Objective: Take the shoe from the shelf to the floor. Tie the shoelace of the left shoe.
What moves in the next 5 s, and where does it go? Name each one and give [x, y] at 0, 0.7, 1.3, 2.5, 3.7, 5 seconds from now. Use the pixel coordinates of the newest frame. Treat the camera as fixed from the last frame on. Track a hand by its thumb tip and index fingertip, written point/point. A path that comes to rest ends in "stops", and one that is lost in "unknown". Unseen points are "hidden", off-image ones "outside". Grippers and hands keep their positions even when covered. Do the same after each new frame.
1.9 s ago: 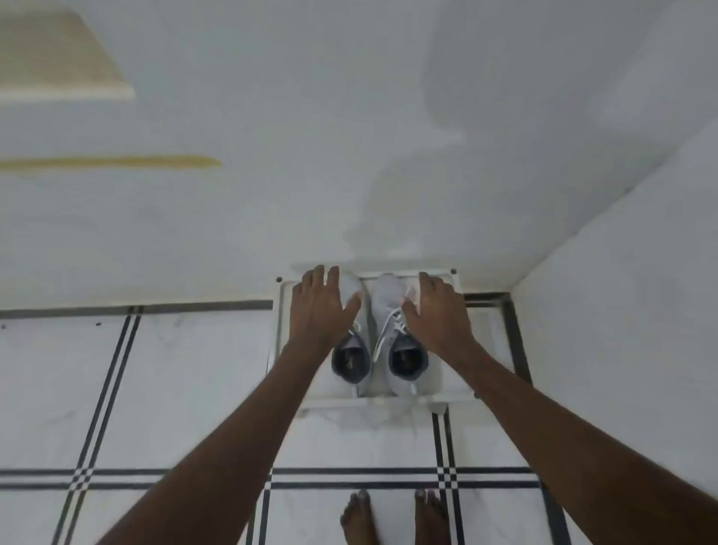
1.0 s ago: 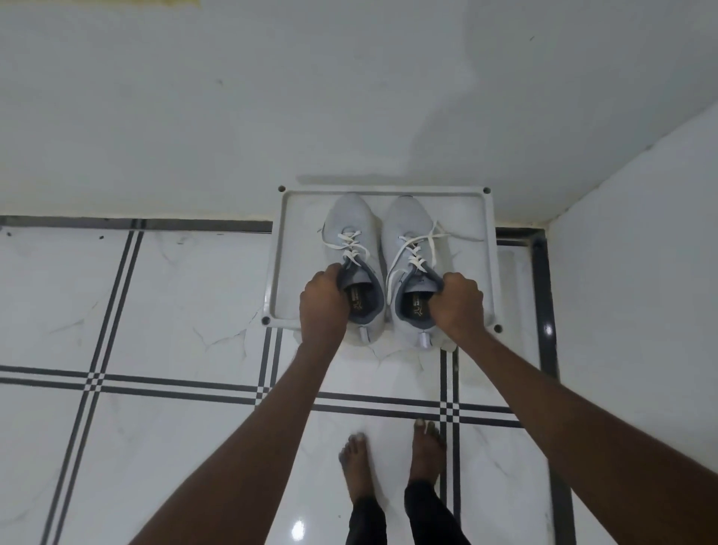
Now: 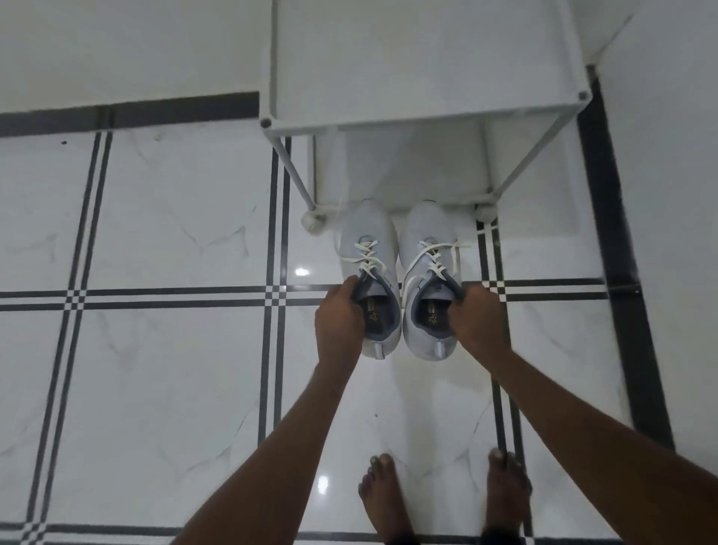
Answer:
grey sneaker with white laces: [370, 276] [371, 285] [328, 300] [326, 305] [340, 303] [337, 312]
grey sneaker with white laces: [430, 279] [407, 286] [390, 302] stops
left hand: [345, 307]/[358, 281] [356, 298]/[357, 281] [324, 303]/[319, 302] [310, 311]/[310, 311] [308, 307]/[310, 301] [327, 275]/[327, 286]
right hand: [462, 305]/[460, 305] [424, 291]/[441, 272] [334, 290]/[334, 293] [342, 299]/[341, 301] [368, 292]/[364, 288] [340, 279]/[334, 281]

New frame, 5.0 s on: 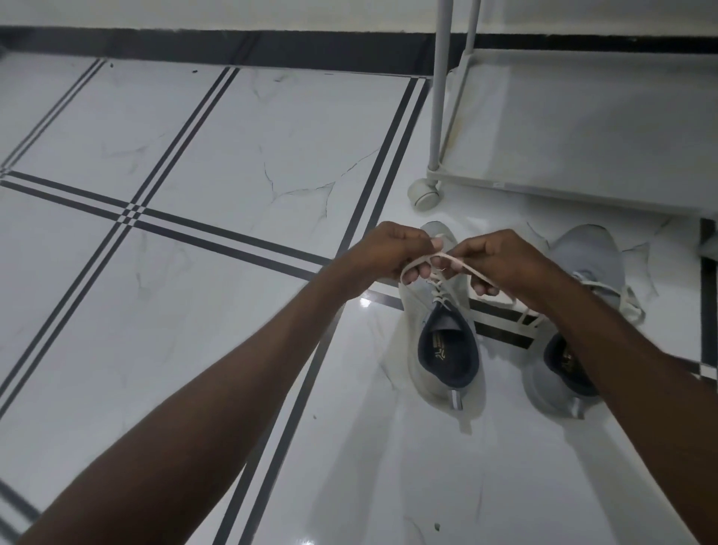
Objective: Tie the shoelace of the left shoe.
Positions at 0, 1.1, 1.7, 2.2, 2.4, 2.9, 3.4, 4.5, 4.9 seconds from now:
left hand: [442, 244]/[432, 267] [383, 308]/[373, 309] [431, 309]/[431, 302] [428, 308]/[431, 300] [412, 311]/[419, 312] [390, 315]/[404, 316] [393, 313]/[398, 316] [432, 275]/[436, 282] [429, 286]/[432, 284]
right hand: [456, 263]/[445, 265] [525, 264]/[536, 260] [462, 309]/[458, 307] [467, 313]/[460, 313] [492, 324]/[481, 320] [504, 330]/[491, 324] [485, 320]/[486, 319] [444, 282]/[441, 281] [441, 286]/[434, 274]

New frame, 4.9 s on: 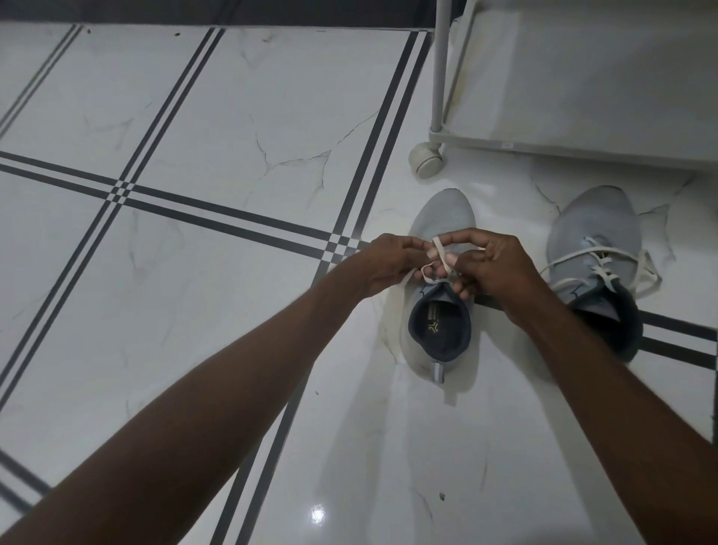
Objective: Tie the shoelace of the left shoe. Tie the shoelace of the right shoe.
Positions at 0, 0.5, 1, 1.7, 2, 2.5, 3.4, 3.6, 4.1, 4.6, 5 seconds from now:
grey sneaker with white laces: [439, 283] [441, 283] [447, 283] [448, 281] [452, 272] [452, 274] [448, 276] [444, 277] [482, 270] stops
grey sneaker with white laces: [595, 279] [595, 279] [595, 279] [595, 279] [595, 279] [595, 279] [595, 279] [595, 279] [595, 279] [617, 288] [603, 300]
left hand: [433, 257]/[436, 255] [445, 251]/[451, 257] [446, 266]/[439, 262] [438, 263]/[431, 262] [419, 274]/[414, 280] [422, 280]/[417, 277] [402, 299]/[399, 305] [398, 302]/[395, 307] [509, 241]/[511, 239] [571, 287]/[568, 280] [527, 287]/[533, 290]
right hand: [446, 256]/[438, 243] [448, 260]/[447, 248] [456, 257]/[450, 259] [471, 256]/[468, 260] [491, 258]/[483, 264] [465, 246]/[466, 244] [485, 259]/[480, 258] [478, 262]/[475, 263] [552, 228]/[543, 232] [642, 298]/[640, 296] [670, 320]/[665, 318]

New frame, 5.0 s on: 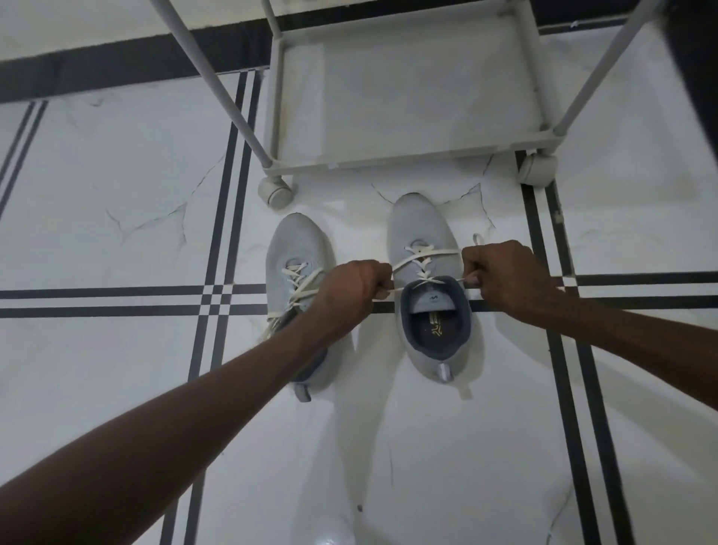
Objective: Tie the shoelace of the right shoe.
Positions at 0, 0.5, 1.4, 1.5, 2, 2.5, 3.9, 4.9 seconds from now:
grey sneaker with white laces: [427, 285] [422, 287] [428, 269] [426, 269] [424, 274] [414, 283] stops
left hand: [373, 290]/[380, 290] [348, 228]/[355, 220] [433, 240]/[438, 236] [443, 251]/[447, 244] [410, 232]/[391, 243] [410, 232]/[417, 225] [401, 254]/[412, 252] [398, 289]/[396, 280]
right hand: [486, 284]/[477, 286] [471, 247]/[471, 249] [443, 211]/[446, 184] [442, 208]/[441, 184] [433, 238]/[419, 228] [419, 243]/[411, 249] [442, 261]/[422, 254] [443, 274]/[424, 268]

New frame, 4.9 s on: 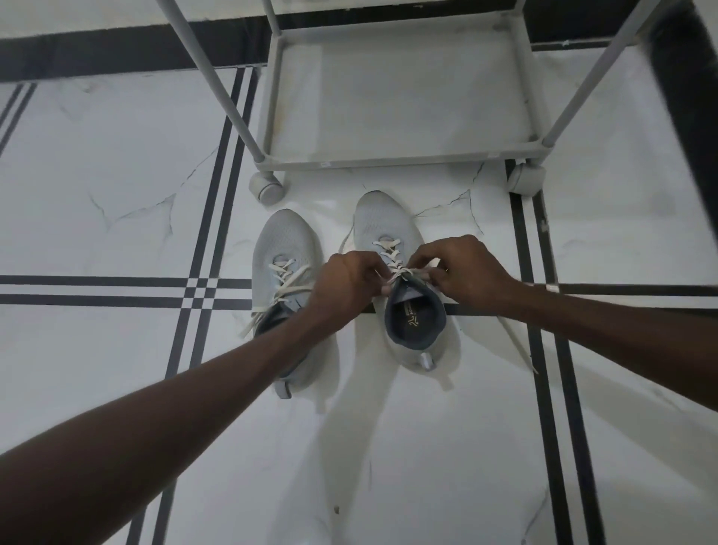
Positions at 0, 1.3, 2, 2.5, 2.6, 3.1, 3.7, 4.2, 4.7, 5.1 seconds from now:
left hand: [385, 288]/[384, 278] [360, 283]/[358, 299] [381, 267]/[391, 258] [393, 273]/[396, 272] [398, 268]/[403, 268] [402, 258]/[408, 264] [405, 261]/[395, 263] [361, 282]/[359, 292] [389, 306]/[380, 294] [377, 291]/[375, 294]
right hand: [430, 275]/[412, 268] [433, 288]/[432, 293] [410, 272]/[405, 266] [412, 266]/[397, 251] [412, 269]/[396, 251] [413, 279]/[410, 262] [418, 267]/[407, 268] [435, 273]/[434, 275] [418, 264]/[421, 252] [426, 253]/[415, 259]

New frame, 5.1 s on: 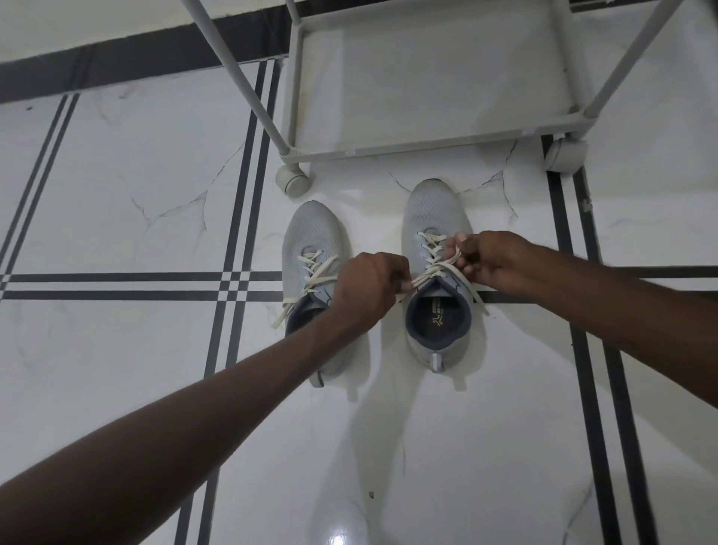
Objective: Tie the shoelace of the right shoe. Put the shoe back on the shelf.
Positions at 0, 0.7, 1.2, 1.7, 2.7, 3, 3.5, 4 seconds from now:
grey sneaker with white laces: [313, 285] [313, 285] [313, 285] [330, 282] hidden hidden hidden hidden
grey sneaker with white laces: [436, 274] [440, 275] [431, 274] [415, 275] hidden hidden hidden outside
left hand: [406, 280]/[404, 283] [381, 301]/[388, 317] [357, 271]/[342, 242] [329, 321]/[317, 308] unknown
right hand: [456, 240]/[445, 246] [475, 247]/[466, 240] [446, 248]/[469, 232] [430, 309]/[444, 282] unknown

